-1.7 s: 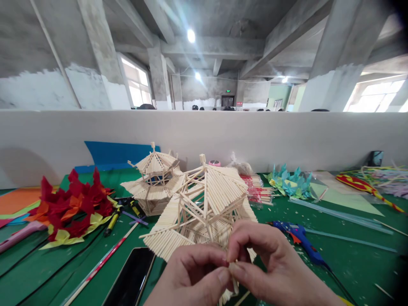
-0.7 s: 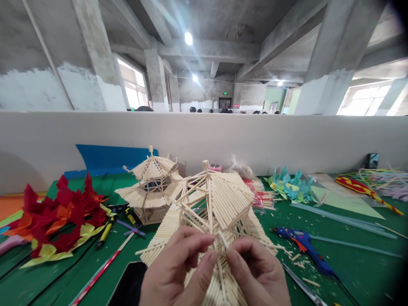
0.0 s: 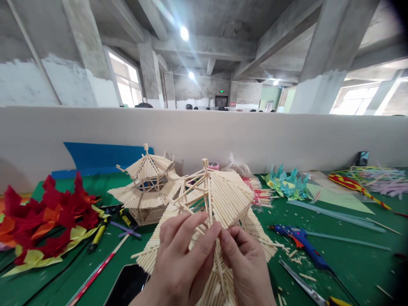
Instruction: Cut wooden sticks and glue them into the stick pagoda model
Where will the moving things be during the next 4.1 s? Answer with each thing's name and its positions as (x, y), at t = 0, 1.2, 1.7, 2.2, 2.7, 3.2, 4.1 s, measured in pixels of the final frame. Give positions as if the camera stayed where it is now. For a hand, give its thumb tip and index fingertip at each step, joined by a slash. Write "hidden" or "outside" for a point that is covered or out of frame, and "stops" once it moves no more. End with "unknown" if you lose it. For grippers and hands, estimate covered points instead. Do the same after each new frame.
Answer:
right hand: (221, 232)/(219, 244) (221, 232)/(218, 242) (221, 231)/(217, 243) (221, 230)/(218, 242) (229, 235)/(225, 240) (227, 233)/(222, 243) (220, 232)/(217, 243)

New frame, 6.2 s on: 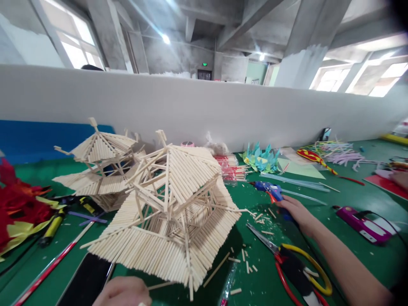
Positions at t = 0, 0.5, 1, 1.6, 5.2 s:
blue hot glue gun: (274, 192) (270, 173) (246, 184) (247, 186) hidden
short wooden stick: hidden (146, 251) (159, 236) (162, 230) (165, 226)
right hand: (274, 199)/(271, 203) (270, 193)/(267, 191) (247, 214)/(249, 216) (251, 215)/(240, 189) unknown

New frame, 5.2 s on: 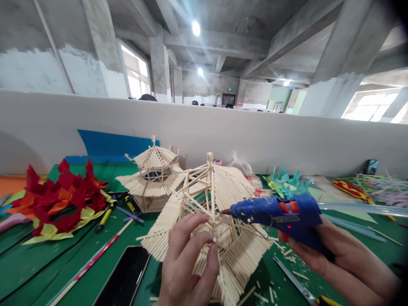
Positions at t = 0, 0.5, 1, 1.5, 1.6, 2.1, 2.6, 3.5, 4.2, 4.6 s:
blue hot glue gun: hidden (291, 220) (308, 205) (305, 227) (301, 232) stops
short wooden stick: (214, 232) (214, 232) (211, 238) (199, 227) (198, 222) (217, 211) (219, 222) (222, 217) stops
left hand: (205, 248)/(214, 246) (206, 248)/(214, 245) (203, 251)/(212, 248) (195, 232)/(195, 235) (194, 226)/(194, 230) (217, 208)/(213, 217) (221, 211)/(217, 222) (205, 211)/(209, 207) (201, 234)/(222, 216) (203, 234)/(222, 215)

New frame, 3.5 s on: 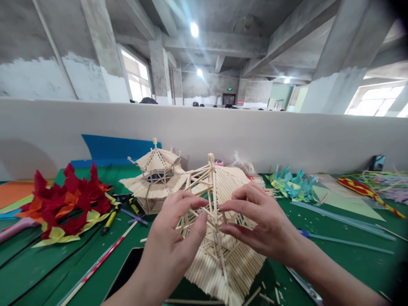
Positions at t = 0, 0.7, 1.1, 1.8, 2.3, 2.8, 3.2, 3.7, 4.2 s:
short wooden stick: (224, 218) (223, 219) (222, 217) (219, 225) stops
left hand: (206, 212)/(211, 208) (204, 235)/(224, 217) (206, 235)/(224, 215) (213, 231)/(225, 214) (213, 230)/(223, 215) (211, 229)/(221, 216) (209, 230)/(222, 216) (207, 230)/(221, 215) (206, 230)/(221, 214)
right hand: (224, 229)/(219, 210) (224, 220)/(216, 211) (226, 222)/(218, 195) (235, 234)/(237, 221) (227, 225)/(227, 234) (226, 220)/(227, 233) stops

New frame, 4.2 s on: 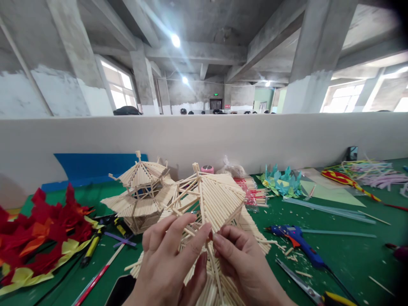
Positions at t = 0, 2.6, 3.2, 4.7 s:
left hand: (194, 249)/(209, 228) outside outside outside
right hand: (214, 235)/(217, 247) (334, 279)/(337, 301) (281, 303)/(271, 301) outside

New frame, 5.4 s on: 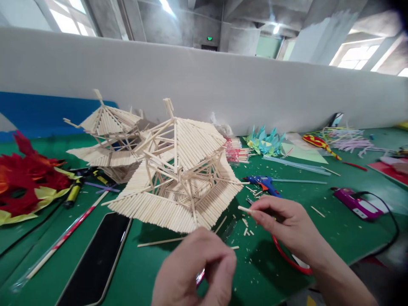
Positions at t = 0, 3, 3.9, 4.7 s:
short wooden stick: (245, 210) (174, 216) (175, 178) (183, 175)
left hand: (227, 260)/(235, 263) (167, 208)/(172, 217) (157, 191)/(169, 174) (160, 188)/(177, 172)
right hand: (249, 215)/(248, 220) (177, 224)/(179, 218) (178, 179)/(182, 189) (186, 176)/(183, 182)

